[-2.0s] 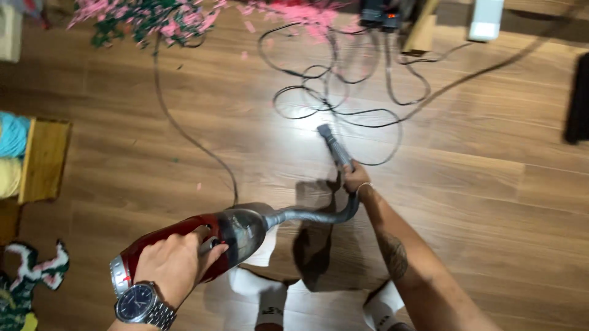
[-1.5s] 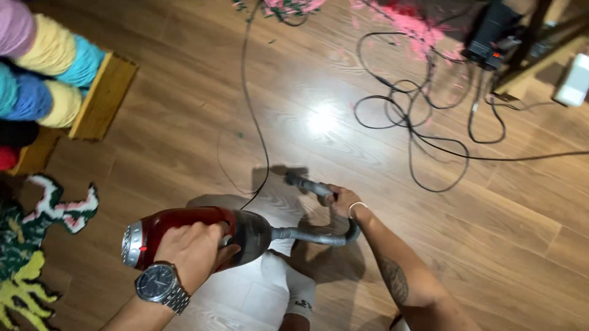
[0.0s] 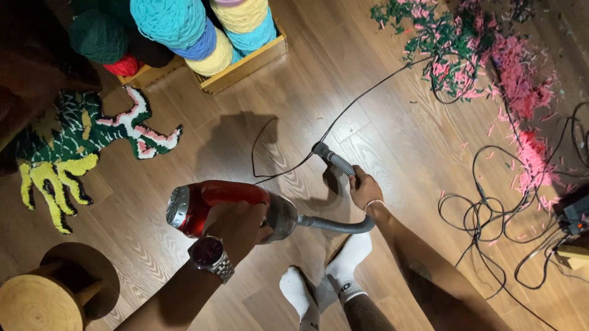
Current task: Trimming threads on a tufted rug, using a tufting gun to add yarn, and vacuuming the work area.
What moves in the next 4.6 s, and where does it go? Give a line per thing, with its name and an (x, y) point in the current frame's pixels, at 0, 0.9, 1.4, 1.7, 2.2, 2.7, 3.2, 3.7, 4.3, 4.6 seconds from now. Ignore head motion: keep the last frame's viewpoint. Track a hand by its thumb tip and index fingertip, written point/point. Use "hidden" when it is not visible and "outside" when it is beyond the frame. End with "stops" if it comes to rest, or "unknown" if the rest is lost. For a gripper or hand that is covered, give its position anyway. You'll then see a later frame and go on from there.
red handheld vacuum cleaner with gray hose: (262, 210) (288, 170) (336, 136) (426, 117) outside outside outside outside outside outside
left hand: (270, 230)/(261, 216) (302, 179)/(288, 168) (378, 144)/(362, 120) (502, 112)/(466, 60) outside unknown
right hand: (352, 176)/(353, 165) (424, 161)/(421, 166) (460, 230)/(450, 236) outside outside outside outside outside outside outside

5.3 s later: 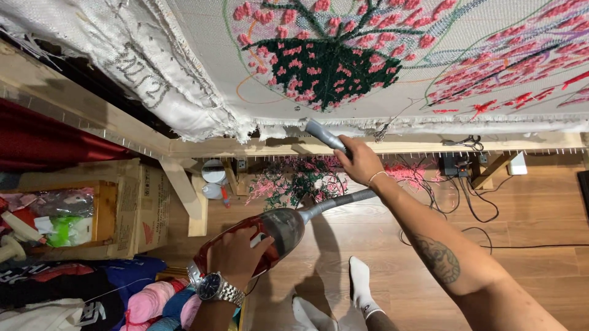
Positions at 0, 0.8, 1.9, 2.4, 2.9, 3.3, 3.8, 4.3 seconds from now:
red handheld vacuum cleaner with gray hose: (265, 236) (261, 237) (275, 234) (272, 235) (270, 238) (265, 233) (280, 241) (264, 244)
left hand: (272, 239)/(256, 231) (265, 242)/(250, 236) (278, 239)/(260, 226) (275, 243)/(256, 228) (274, 241)/(253, 231) (264, 239)/(244, 223) (274, 245)/(256, 227) (265, 248)/(249, 233)
right hand: (339, 151)/(341, 137) (299, 151)/(304, 141) (363, 142)/(369, 125) (347, 138)/(354, 121) (351, 128)/(358, 110) (359, 116)/(369, 96) (363, 104)/(374, 75) (346, 117)/(350, 92)

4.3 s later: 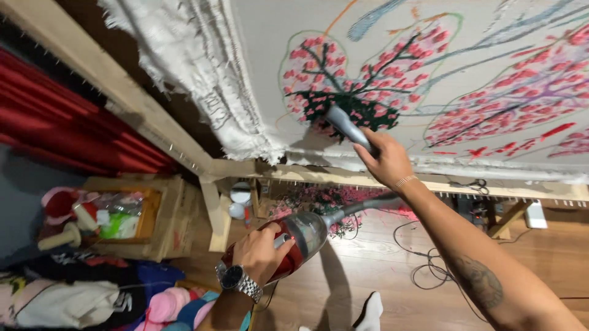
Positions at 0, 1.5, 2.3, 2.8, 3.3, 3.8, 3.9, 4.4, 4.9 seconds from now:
red handheld vacuum cleaner with gray hose: (290, 237) (328, 254) (381, 246) (383, 238) (394, 243) (399, 235) (398, 234) (403, 236) (398, 235)
left hand: (291, 239)/(278, 229) (345, 254)/(330, 246) (414, 244)/(399, 235) (411, 237)/(398, 230) (424, 243)/(413, 234) (427, 239)/(416, 229) (427, 237)/(416, 228) (423, 240)/(412, 232) (415, 241)/(403, 233)
right hand: (357, 148)/(360, 130) (430, 206)/(437, 206) (479, 247)/(476, 256) (463, 241)/(462, 251) (467, 258)/(470, 264) (489, 250)/(484, 254) (489, 246)/(484, 249) (477, 241)/(475, 241) (470, 230)/(468, 229)

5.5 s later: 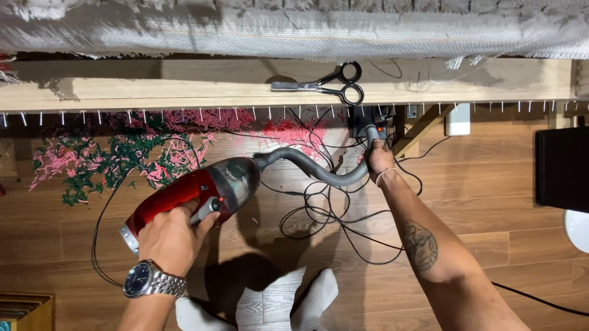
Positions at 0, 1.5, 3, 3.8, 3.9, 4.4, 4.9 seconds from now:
red handheld vacuum cleaner with gray hose: (212, 190) (211, 228) (109, 283) (62, 293) (60, 290) (61, 286) (53, 276)
left hand: (215, 216)/(197, 207) (199, 252)/(187, 237) (64, 322)/(53, 312) (18, 330)/(5, 327) (21, 327)/(8, 323) (26, 318)/(14, 317) outside
right hand: (377, 138)/(368, 144) (337, 182)/(335, 184) (267, 187)/(279, 200) (192, 177)/(204, 174) (188, 176)/(201, 171) (178, 172)/(189, 172) (170, 155)/(184, 158)

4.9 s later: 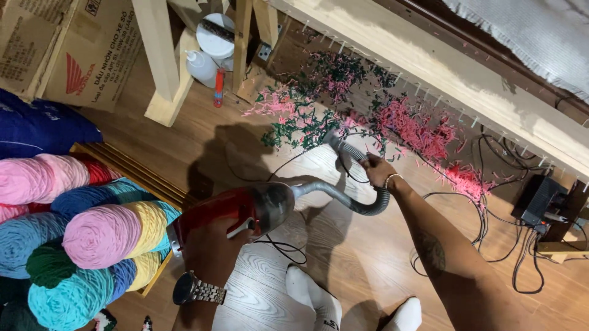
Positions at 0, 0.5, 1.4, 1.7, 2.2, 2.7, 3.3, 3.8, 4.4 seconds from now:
red handheld vacuum cleaner with gray hose: (252, 210) (236, 218) (205, 286) (220, 287) (282, 262) (324, 288) outside outside (351, 303)
left hand: (254, 230)/(237, 225) (235, 236)/(213, 228) (177, 315)/(155, 314) (185, 320)/(167, 315) (258, 307)/(230, 301) outside/(279, 280) outside outside (338, 324)/(337, 284)
right hand: (363, 157)/(365, 163) (344, 154)/(348, 155) (416, 146)/(425, 140) (428, 158)/(439, 155) (343, 232)/(329, 215) (373, 263)/(353, 246) outside/(431, 315) outside outside

